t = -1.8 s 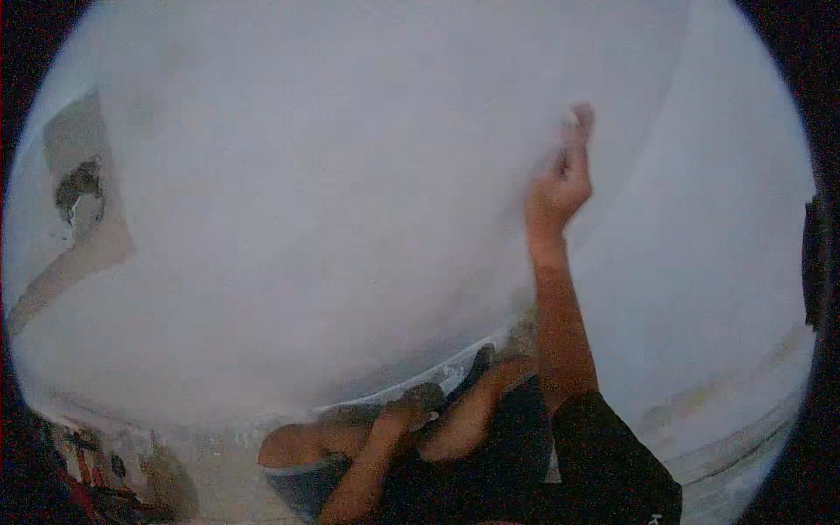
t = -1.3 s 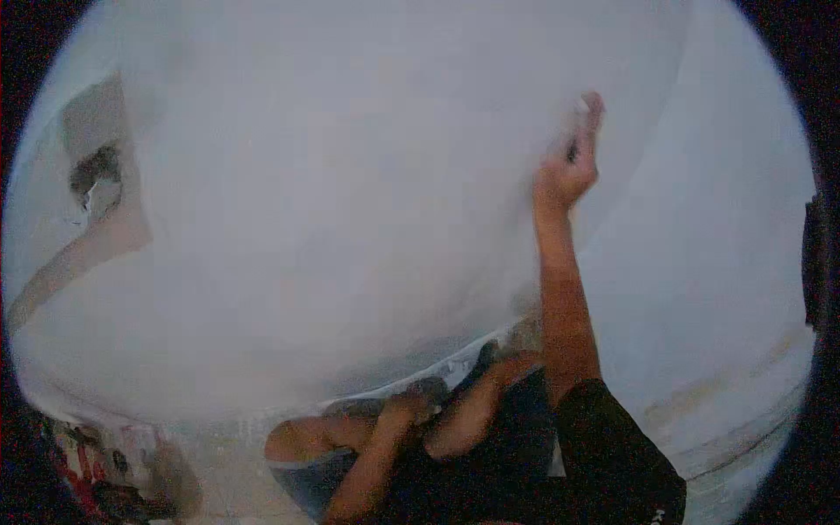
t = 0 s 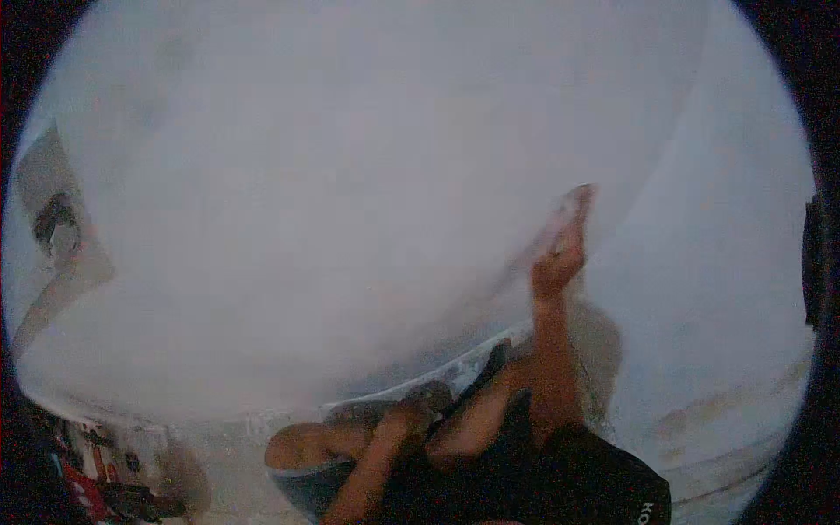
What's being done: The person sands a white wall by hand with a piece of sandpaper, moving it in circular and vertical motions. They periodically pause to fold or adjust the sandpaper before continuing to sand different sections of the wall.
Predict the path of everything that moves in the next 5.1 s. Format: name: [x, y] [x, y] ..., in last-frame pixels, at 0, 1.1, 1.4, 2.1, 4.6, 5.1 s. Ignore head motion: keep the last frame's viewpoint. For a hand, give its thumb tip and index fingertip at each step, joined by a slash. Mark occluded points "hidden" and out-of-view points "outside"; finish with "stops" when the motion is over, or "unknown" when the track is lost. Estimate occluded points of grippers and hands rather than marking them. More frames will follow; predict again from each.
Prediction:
small folded sandpaper: [572, 202] [603, 180] [482, 167] [547, 138] hidden [486, 245]
right hand: [562, 219]/[579, 192] [570, 193]/[585, 170] [519, 190]/[525, 142] [522, 180]/[549, 141] unknown

